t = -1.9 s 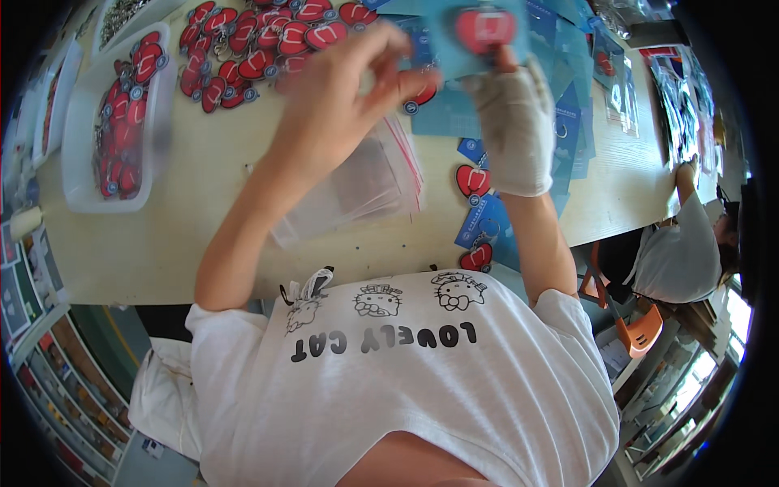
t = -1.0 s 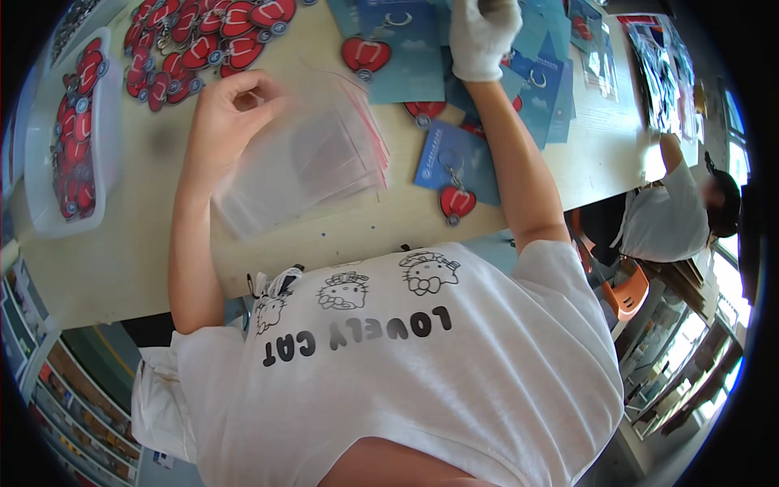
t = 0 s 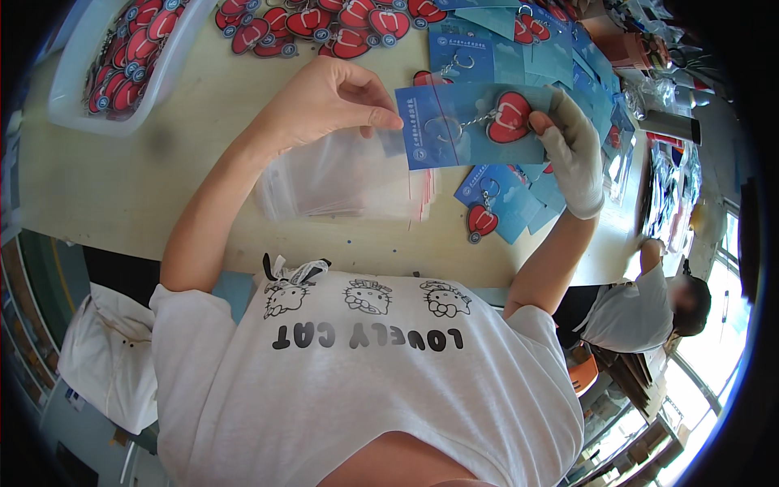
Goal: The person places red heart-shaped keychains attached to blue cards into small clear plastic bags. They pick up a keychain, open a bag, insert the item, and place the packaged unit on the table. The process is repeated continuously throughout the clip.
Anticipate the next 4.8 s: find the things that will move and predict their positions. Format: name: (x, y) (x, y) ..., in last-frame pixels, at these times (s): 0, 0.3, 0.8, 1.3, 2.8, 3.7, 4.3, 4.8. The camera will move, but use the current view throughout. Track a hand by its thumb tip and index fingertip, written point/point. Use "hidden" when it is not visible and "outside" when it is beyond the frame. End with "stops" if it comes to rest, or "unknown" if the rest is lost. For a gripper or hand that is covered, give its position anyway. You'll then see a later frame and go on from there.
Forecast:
blue card with red heart keychain: (472, 124) (394, 148) (382, 170) (622, 157) (617, 139) stops
blue card with red heart keychain: (460, 58) (460, 58) (460, 58) (460, 58) (516, 96) (484, 110) (435, 124) (458, 133)
small clear plastic bag: (396, 128) (389, 151) (383, 169) (622, 160) (618, 148) stops
small clear plastic bag: hidden hidden hidden hidden (364, 152) (380, 133) (369, 138) (372, 143)
left hand: (395, 128)/(387, 120) (408, 144)/(403, 132) (426, 160)/(415, 144) (448, 48)/(457, 22) (370, 133)/(366, 104) (377, 125)/(373, 120) (398, 123)/(390, 112) (390, 135)/(404, 116)
right hand: (543, 121)/(531, 90) (459, 130)/(452, 104) (470, 144)/(460, 127) (622, 201)/(622, 195) (541, 150)/(545, 135) (519, 150)/(518, 131) (488, 148)/(485, 116) (519, 148)/(511, 115)

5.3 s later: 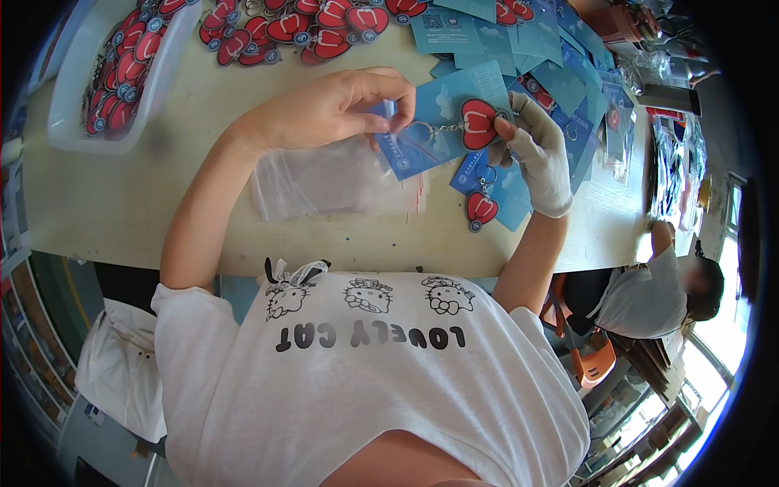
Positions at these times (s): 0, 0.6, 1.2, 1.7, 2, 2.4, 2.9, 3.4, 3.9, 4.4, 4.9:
blue card with red heart keychain: (443, 118) (405, 130) (407, 123) (397, 149) (606, 120) (620, 131) stops
blue card with red heart keychain: (492, 183) (492, 183) (492, 183) (492, 183) (492, 183) (500, 184) (500, 153) (504, 93) (505, 98) (489, 87) (464, 112)
small clear plastic bag: (359, 140) (371, 142) (404, 125) (405, 147) (607, 124) (620, 137) stops
small clear plastic bag: hidden hidden hidden hidden hidden hidden hidden (371, 160) (354, 159) (368, 125) (393, 131)
left hand: (382, 129)/(411, 110) (407, 122)/(417, 88) (395, 134)/(393, 120) (424, 148)/(426, 128) (525, 136)/(538, 82) (463, 172)/(490, 142) (472, 145)/(486, 120) (403, 154)/(368, 109) (387, 162)/(391, 118) (381, 129)/(374, 121) (403, 119)/(397, 110)
right hand: (504, 127)/(496, 101) (470, 136)/(457, 116) (474, 140)/(467, 116) (502, 145)/(495, 114) (625, 174)/(625, 163) (588, 179)/(598, 170) (512, 196)/(524, 178) (533, 135)/(524, 133) (529, 138)/(525, 134) (540, 121)/(527, 110) (523, 128)/(513, 112)

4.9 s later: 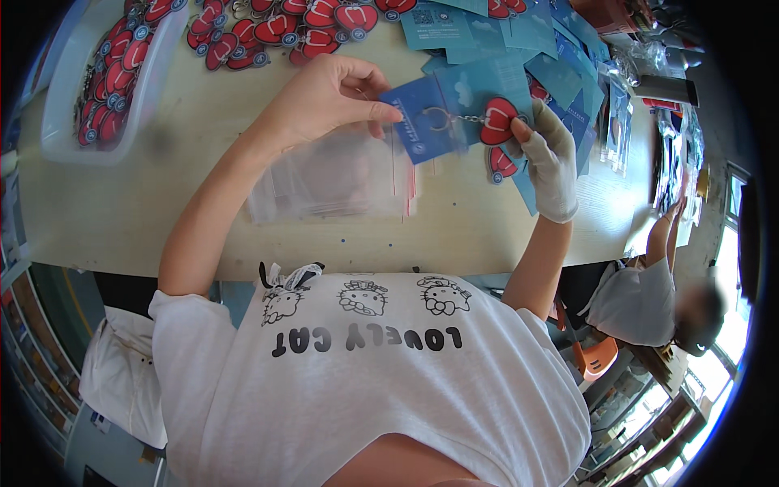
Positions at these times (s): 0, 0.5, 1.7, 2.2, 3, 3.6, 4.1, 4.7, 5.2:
blue card with red heart keychain: (456, 110) (404, 126) (393, 148) (614, 116) stops
blue card with red heart keychain: (525, 119) (525, 119) (525, 119) (525, 119) (596, 145) (487, 67) (518, 80) (513, 89) (500, 117)
small clear plastic bag: (383, 131) (382, 135) (397, 148) (617, 125) stops
small clear plastic bag: hidden hidden hidden hidden hidden hidden (349, 154) (375, 107) (398, 114)
left hand: (394, 117)/(388, 109) (401, 119)/(400, 105) (455, 136)/(456, 113) (432, 113)/(430, 91) (464, 132)/(478, 92) (475, 89)/(466, 82) (356, 137)/(360, 100) (367, 102)/(360, 100) (385, 111)/(377, 108)
right hand: (518, 124)/(507, 107) (483, 128)/(478, 108) (477, 168)/(467, 127) (615, 169)/(616, 169) (606, 201)/(626, 186) (506, 120)/(500, 99) (535, 123)/(535, 110) (541, 136)/(537, 112) (536, 140)/(532, 115)

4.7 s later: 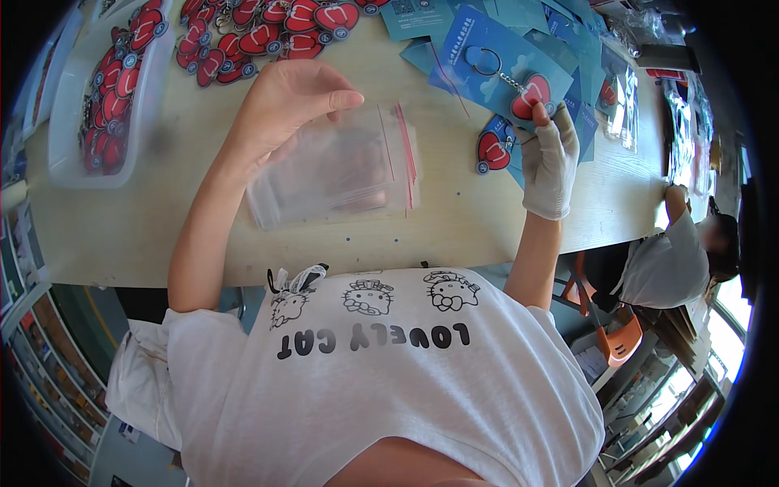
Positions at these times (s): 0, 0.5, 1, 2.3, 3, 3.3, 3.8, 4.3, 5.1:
blue card with red heart keychain: (502, 68) (493, 99) (466, 108) (391, 166) (622, 94) (617, 114) stops
blue card with red heart keychain: (564, 127) (564, 127) (564, 127) (564, 127) (564, 127) (544, 129) (613, 132) (445, 69) (401, 57)
small clear plastic bag: (359, 103) (387, 109) (390, 120) (394, 166) (622, 99) (618, 118) stops
left hand: (357, 99)/(350, 98) (374, 106)/(367, 104) (380, 116)/(381, 109) (441, 152)/(439, 134) (493, 123)/(504, 92) (502, 124)/(512, 96) (503, 67)/(501, 53) (460, 55)/(449, 56) (420, 66)/(410, 47)
right hand: (541, 115)/(535, 90) (536, 120)/(530, 94) (525, 119)/(509, 90) (477, 147)/(467, 139) (633, 141)/(637, 143) (537, 149)/(566, 153) (606, 154)/(628, 136) (464, 122)/(530, 84) (472, 96)/(446, 101)

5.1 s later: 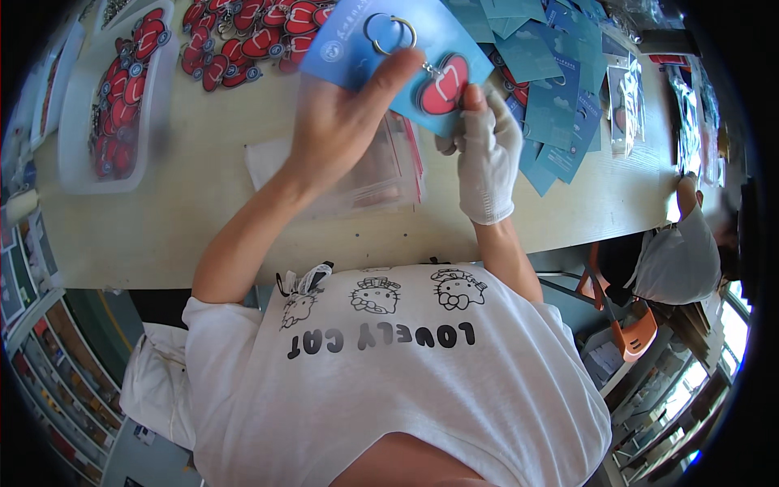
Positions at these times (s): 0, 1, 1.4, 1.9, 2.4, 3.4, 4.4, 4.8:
blue card with red heart keychain: (396, 51) (463, 55) (434, 50) (421, 108) (360, 130) (636, 87) (627, 104) (627, 104)
blue card with red heart keychain: (551, 103) (551, 103) (551, 103) (551, 103) (551, 103) (551, 103) (529, 73) (415, 74)
small clear plastic bag: hidden (320, 127) (320, 117) (330, 135) (362, 133) (634, 94) (627, 108) (627, 108)
left hand: (414, 59)/(405, 41) (324, 122)/(334, 93) (308, 108)/(298, 96) (335, 121)/(321, 103) (366, 119)/(358, 91) (484, 103)/(480, 76) (525, 63)/(509, 52) (427, 40)/(422, 46)
right hand: (472, 87)/(447, 94) (533, 84)/(525, 93) (511, 68)/(503, 75) (491, 96)/(488, 98) (452, 110)/(439, 100) (619, 131)/(625, 135) (555, 95)/(542, 69) (496, 102)/(480, 63)

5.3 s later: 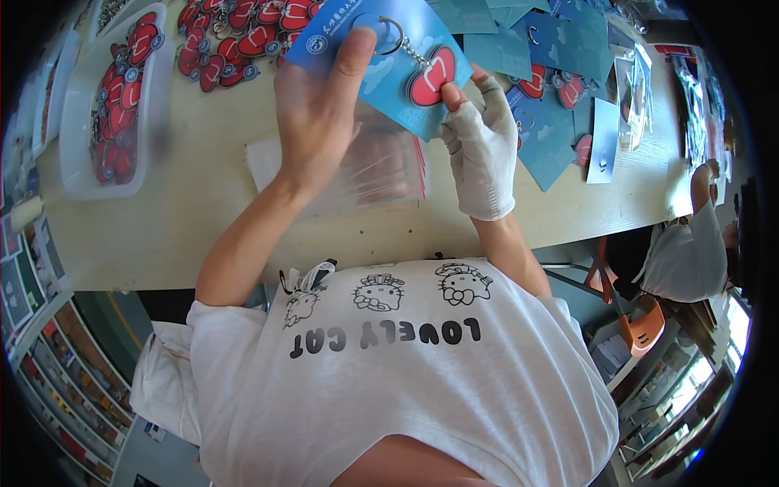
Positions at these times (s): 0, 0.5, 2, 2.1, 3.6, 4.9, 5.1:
blue card with red heart keychain: (380, 58) (478, 59) (407, 121) (398, 130) (636, 100) stops
blue card with red heart keychain: (602, 141) (602, 141) (602, 141) (602, 141) (598, 145) (479, 21) (472, 35)
small clear plastic bag: hidden (342, 144) (386, 132) (388, 135) (636, 104) stops
left hand: (347, 44)/(355, 25) (345, 120)/(323, 86) (393, 117)/(391, 105) (398, 121)/(396, 106) (490, 124)/(508, 100) (357, 109)/(337, 64) (352, 136)/(338, 97)
right hand: (455, 90)/(448, 81) (530, 94)/(536, 78) (474, 96)/(464, 64) (451, 103)/(446, 71) (588, 171)/(620, 151) (515, 78)/(519, 53) (518, 89)/(523, 67)

